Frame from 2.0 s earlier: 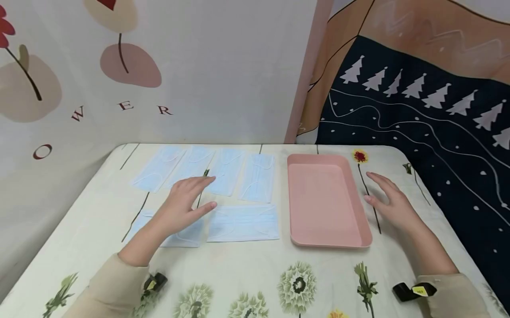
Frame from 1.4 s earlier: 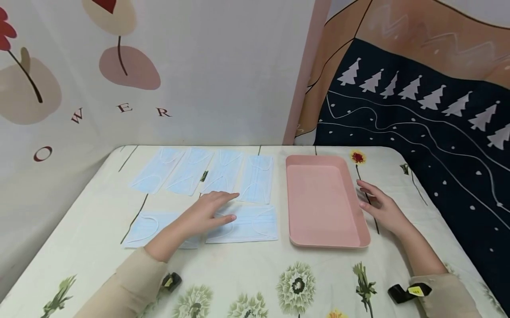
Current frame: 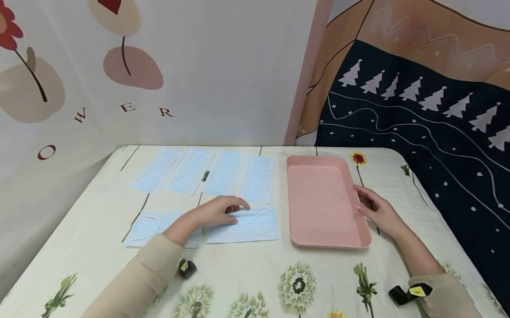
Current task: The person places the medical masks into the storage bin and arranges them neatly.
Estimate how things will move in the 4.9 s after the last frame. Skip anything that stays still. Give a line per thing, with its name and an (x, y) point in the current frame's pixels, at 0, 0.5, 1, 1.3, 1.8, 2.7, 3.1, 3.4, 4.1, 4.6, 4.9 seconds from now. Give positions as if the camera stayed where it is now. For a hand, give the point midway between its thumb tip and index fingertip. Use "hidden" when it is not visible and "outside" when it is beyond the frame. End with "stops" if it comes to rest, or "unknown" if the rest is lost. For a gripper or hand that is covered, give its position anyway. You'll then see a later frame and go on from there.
light blue medical mask: (243, 224) (242, 224) (244, 229) (245, 223) (251, 205) (281, 189) (297, 187) (306, 185) (320, 183) (326, 189) (326, 192)
left hand: (238, 216) (237, 221) (238, 219) (240, 212) (242, 196) (271, 183) (285, 181) (294, 179) (309, 177) (316, 181) (316, 184)

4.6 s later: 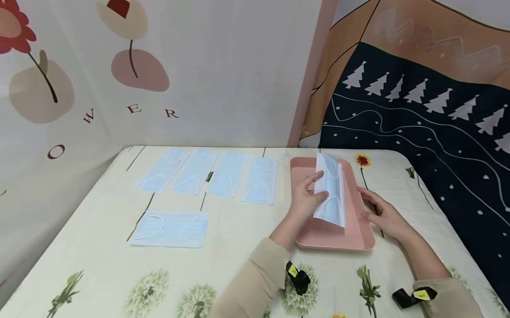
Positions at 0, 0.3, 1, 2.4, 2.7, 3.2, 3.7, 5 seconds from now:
light blue medical mask: (329, 190) (329, 193) (330, 199) (331, 204) stops
left hand: (319, 182) (319, 185) (317, 195) (319, 200) (322, 194) (317, 182) (292, 182) (206, 206)

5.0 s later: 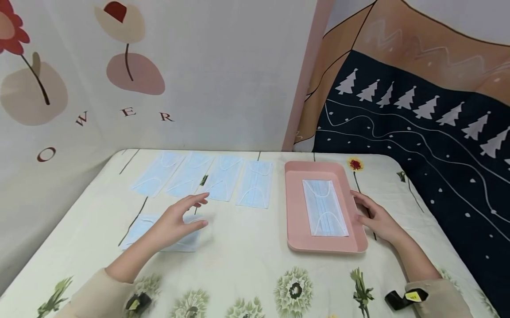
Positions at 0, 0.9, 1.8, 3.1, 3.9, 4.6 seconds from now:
light blue medical mask: (162, 233) (162, 233) (166, 234) (171, 238) (195, 223) (220, 198)
left hand: (201, 209) (179, 222) (180, 220) (182, 213) (191, 212) (208, 190)

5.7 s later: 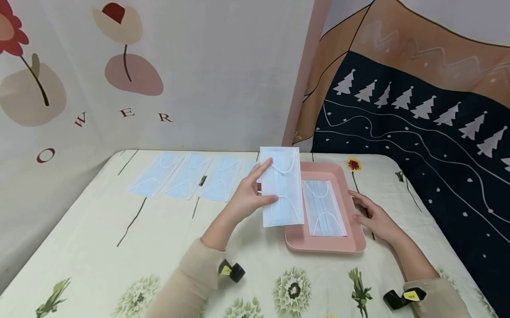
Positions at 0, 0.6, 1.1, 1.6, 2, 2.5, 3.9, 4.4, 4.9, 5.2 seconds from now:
light blue medical mask: (280, 186) (309, 192) (323, 197) (326, 201) (326, 204) (326, 206) (322, 209) stops
left hand: (268, 179) (298, 184) (311, 187) (314, 192) (313, 195) (311, 198) (306, 199) (308, 195) (307, 187) (294, 176)

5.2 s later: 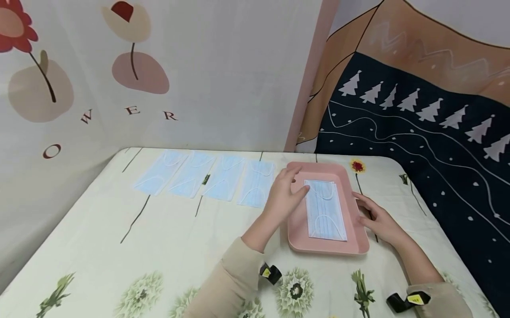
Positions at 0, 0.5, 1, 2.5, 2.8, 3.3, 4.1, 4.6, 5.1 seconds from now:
light blue medical mask: (257, 184) (257, 184) (257, 184) (258, 184) (259, 183) (260, 179) (265, 165) (280, 165) (303, 173)
left hand: (298, 176) (269, 165) (248, 169) (245, 181) (245, 179) (246, 177) (249, 164) (263, 164) (286, 172)

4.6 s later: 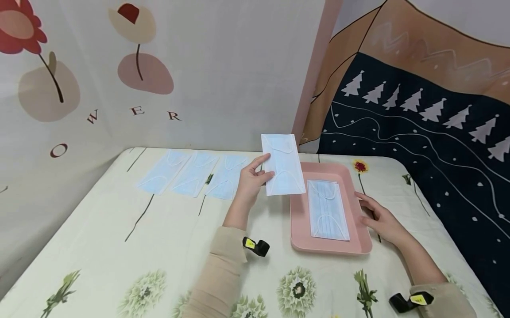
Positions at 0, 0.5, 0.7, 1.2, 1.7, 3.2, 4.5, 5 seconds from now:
light blue medical mask: (283, 164) (306, 173) (313, 178) (329, 192) (331, 200) (328, 206) (331, 211) (330, 210)
left hand: (266, 164) (288, 171) (297, 176) (313, 189) (317, 196) (311, 204) (314, 203) (308, 181)

